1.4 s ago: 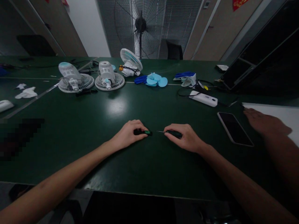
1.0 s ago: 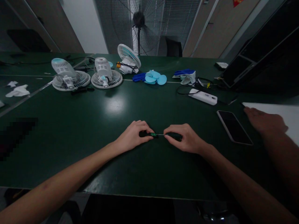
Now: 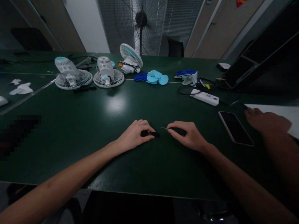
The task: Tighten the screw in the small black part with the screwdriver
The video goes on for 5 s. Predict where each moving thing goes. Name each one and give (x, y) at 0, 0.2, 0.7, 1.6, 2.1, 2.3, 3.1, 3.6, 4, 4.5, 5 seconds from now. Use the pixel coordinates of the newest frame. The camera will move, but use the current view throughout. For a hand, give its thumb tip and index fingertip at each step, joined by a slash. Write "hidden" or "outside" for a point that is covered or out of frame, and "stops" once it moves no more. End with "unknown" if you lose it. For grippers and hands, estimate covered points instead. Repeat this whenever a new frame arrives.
small black part with green circuit board: (150, 134) (150, 135) (101, 116) (83, 109) stops
left hand: (154, 138)/(156, 134) (153, 138)/(157, 134) (104, 119)/(105, 114) (76, 109)/(74, 106) (77, 108)/(75, 103) (77, 109)/(76, 105) (77, 109)/(74, 105) (84, 110)/(82, 105) stops

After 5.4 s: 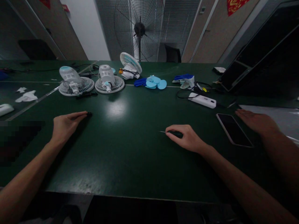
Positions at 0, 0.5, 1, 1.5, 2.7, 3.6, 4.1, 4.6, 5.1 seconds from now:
small black part with green circuit board: (86, 115) (86, 115) (86, 115) (86, 114) (153, 136) (153, 136) (153, 137) (106, 123) (87, 116)
left hand: (86, 117)/(85, 113) (87, 116)/(89, 111) (87, 116)/(90, 112) (87, 116)/(89, 112) (157, 140)/(160, 137) (158, 140)/(159, 137) (157, 141)/(160, 137) (107, 124)/(110, 121) (89, 119)/(86, 112)

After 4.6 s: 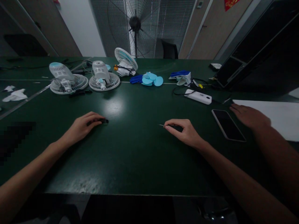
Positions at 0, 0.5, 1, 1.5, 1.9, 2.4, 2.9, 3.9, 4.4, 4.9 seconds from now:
small black part with green circuit board: (100, 121) (81, 114) (81, 114) (81, 114) (81, 114) (81, 114) (81, 114) (150, 134) stops
small dark-handled screwdriver: (172, 127) (172, 127) (172, 127) (172, 127) (171, 127) (171, 127) (171, 127) (172, 133) (170, 134) (173, 128)
left hand: (101, 123)/(105, 119) (82, 118)/(79, 111) (76, 118)/(73, 116) (81, 114)/(81, 109) (85, 115)/(83, 111) (86, 114)/(83, 111) (87, 114)/(84, 111) (155, 138)/(156, 136) stops
right hand: (167, 128)/(163, 127) (166, 128)/(163, 127) (167, 128)/(163, 127) (166, 129)/(163, 128) (166, 129)/(162, 128) (166, 128)/(163, 128) (166, 129)/(162, 128) (167, 135)/(164, 134) (165, 137)/(162, 136) (167, 130)/(164, 129)

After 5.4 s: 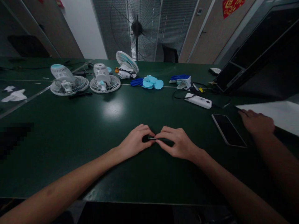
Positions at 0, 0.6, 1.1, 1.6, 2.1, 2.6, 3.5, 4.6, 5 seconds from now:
small black part with green circuit board: (149, 139) (150, 138) (151, 143) (97, 120) (79, 117) (80, 116) (80, 116) (103, 122) (149, 138)
small dark-handled screwdriver: (164, 141) (166, 136) (175, 127) (176, 127) (175, 128) (175, 128) (174, 128) (172, 130) (170, 138)
left hand: (154, 142)/(155, 140) (155, 142)/(153, 140) (156, 147)/(159, 143) (102, 124)/(104, 118) (76, 119)/(79, 110) (75, 118)/(76, 116) (82, 117)/(81, 112) (109, 123)/(108, 120) (155, 142)/(155, 139)
right hand: (159, 143)/(155, 139) (161, 138)/(157, 134) (170, 127)/(167, 126) (171, 127)/(167, 126) (170, 128)/(166, 126) (170, 129)/(166, 127) (169, 129)/(167, 127) (168, 131)/(165, 130) (165, 139)/(162, 138)

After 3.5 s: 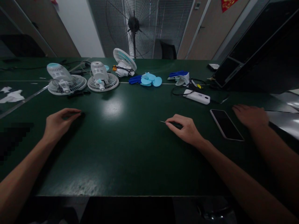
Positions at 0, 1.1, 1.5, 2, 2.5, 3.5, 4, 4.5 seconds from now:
small black part with green circuit board: (78, 114) (102, 120) (148, 134) (147, 135) (147, 134) (147, 134) (147, 134) (98, 124)
small dark-handled screwdriver: (173, 124) (171, 126) (169, 133) (170, 134) (169, 130) (166, 133) (166, 133) (171, 128)
left hand: (81, 116)/(80, 111) (108, 121)/(108, 118) (154, 138)/(155, 135) (151, 138)/(153, 135) (152, 138)/(153, 135) (153, 138)/(153, 135) (152, 137)/(152, 134) (101, 127)/(104, 119)
right hand: (168, 125)/(165, 123) (167, 127)/(163, 126) (164, 135)/(161, 133) (165, 136)/(163, 136) (163, 131)/(160, 132) (161, 134)/(158, 133) (161, 133)/(158, 131) (166, 128)/(164, 127)

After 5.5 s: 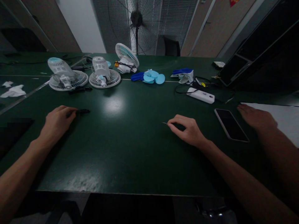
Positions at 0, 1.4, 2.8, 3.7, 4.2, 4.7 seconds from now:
small black part with green circuit board: (82, 111) (82, 111) (152, 134) (151, 134) (146, 137) (88, 114)
small dark-handled screwdriver: (175, 125) (174, 126) (170, 133) (169, 128) (175, 128) (175, 127)
left hand: (77, 114)/(77, 111) (87, 112)/(85, 107) (157, 140)/(156, 135) (157, 139)/(156, 136) (152, 143)/(155, 138) (93, 116)/(94, 111)
right hand: (170, 126)/(167, 125) (169, 126)/(166, 126) (165, 134)/(163, 133) (164, 129)/(161, 130) (170, 128)/(167, 128) (170, 129)/(166, 128)

